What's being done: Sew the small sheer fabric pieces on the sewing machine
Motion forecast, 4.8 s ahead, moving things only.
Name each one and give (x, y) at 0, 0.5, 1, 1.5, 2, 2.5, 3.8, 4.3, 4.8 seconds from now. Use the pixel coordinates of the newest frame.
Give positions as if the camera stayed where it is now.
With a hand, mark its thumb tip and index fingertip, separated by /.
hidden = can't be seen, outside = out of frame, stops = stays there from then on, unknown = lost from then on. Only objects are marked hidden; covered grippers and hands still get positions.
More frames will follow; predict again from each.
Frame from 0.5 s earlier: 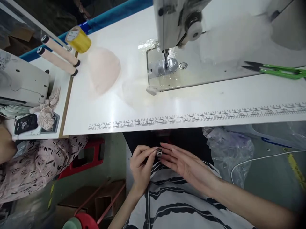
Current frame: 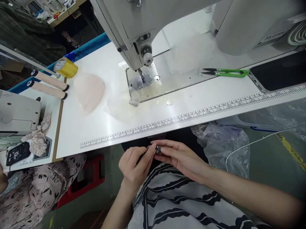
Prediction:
metal bobbin case: (158, 149) (160, 147) (162, 144) (156, 132) (149, 114) stops
empty silver bobbin: hidden hidden hidden (170, 138) (192, 111) (201, 85) hidden outside outside
left hand: (151, 150)/(157, 145) (153, 147)/(159, 144) (154, 146)/(161, 142) (149, 130)/(156, 129) (146, 115)/(150, 113) unknown
right hand: (161, 147)/(153, 142) (162, 146)/(157, 142) (163, 142)/(160, 139) (173, 138)/(170, 133) (199, 109)/(194, 104) (209, 81)/(203, 76) unknown

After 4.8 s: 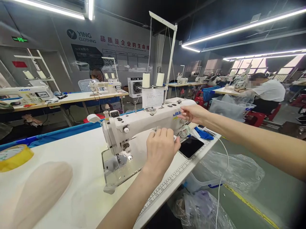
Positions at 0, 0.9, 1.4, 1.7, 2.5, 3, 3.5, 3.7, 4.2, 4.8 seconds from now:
bobbin with white thread: (175, 137) (157, 128) (156, 128) (156, 129) (156, 127) hidden hidden hidden hidden hidden
left hand: (174, 136)/(171, 139) (157, 126)/(154, 131) (156, 126)/(153, 131) (157, 127)/(153, 131) (156, 125)/(152, 128) (157, 117)/(153, 118) (152, 113)/(147, 115) (159, 118)/(155, 120) (144, 113)/(140, 117) (151, 115)/(146, 117)
right hand: (175, 106)/(176, 110) (154, 105)/(156, 105) (154, 104)/(155, 105) (151, 107)/(151, 108) (157, 107)/(157, 109) (153, 105)/(155, 105) unknown

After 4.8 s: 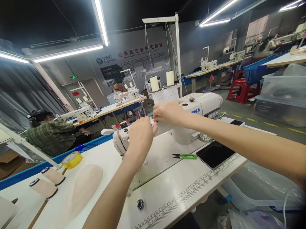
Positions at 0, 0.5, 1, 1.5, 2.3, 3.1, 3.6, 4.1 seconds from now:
metal bobbin case: (140, 204) (140, 204) (140, 204) (140, 204) (140, 204) (140, 204) (140, 204) (134, 196)
bobbin with white thread: hidden hidden hidden hidden hidden (154, 141) (128, 186) (126, 193)
green thread snips: (185, 156) (185, 156) (185, 156) (185, 156) (170, 116) (172, 148) (175, 169) (175, 169)
left hand: (154, 123)/(149, 125) (159, 112)/(154, 113) (155, 120)/(150, 121) (154, 120)/(150, 122) (155, 120)/(151, 125) (155, 137)/(152, 150) (127, 179)/(131, 191) (124, 191)/(130, 199)
right hand: (158, 116)/(157, 119) (161, 112)/(159, 112) (167, 108)/(160, 113) (173, 128)/(174, 127) (180, 119)/(170, 115) (175, 149)/(169, 142) (149, 197)/(145, 185) (135, 199)/(131, 191)

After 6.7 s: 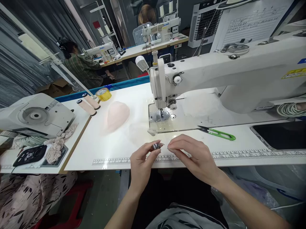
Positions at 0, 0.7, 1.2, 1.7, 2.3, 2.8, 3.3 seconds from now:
metal bobbin case: (156, 146) (157, 149) (156, 149) (157, 153) (155, 151) (156, 150) (161, 155)
left hand: (159, 149)/(161, 142) (158, 150)/(157, 145) (158, 150)/(157, 145) (156, 157)/(155, 144) (156, 155)/(156, 148) (157, 153)/(157, 147) (163, 159)/(163, 152)
right hand: (173, 149)/(168, 150) (171, 150)/(167, 155) (175, 147)/(168, 149) (164, 149)/(166, 153) (169, 147)/(167, 152) (170, 159)/(170, 166) (182, 148)/(179, 151)

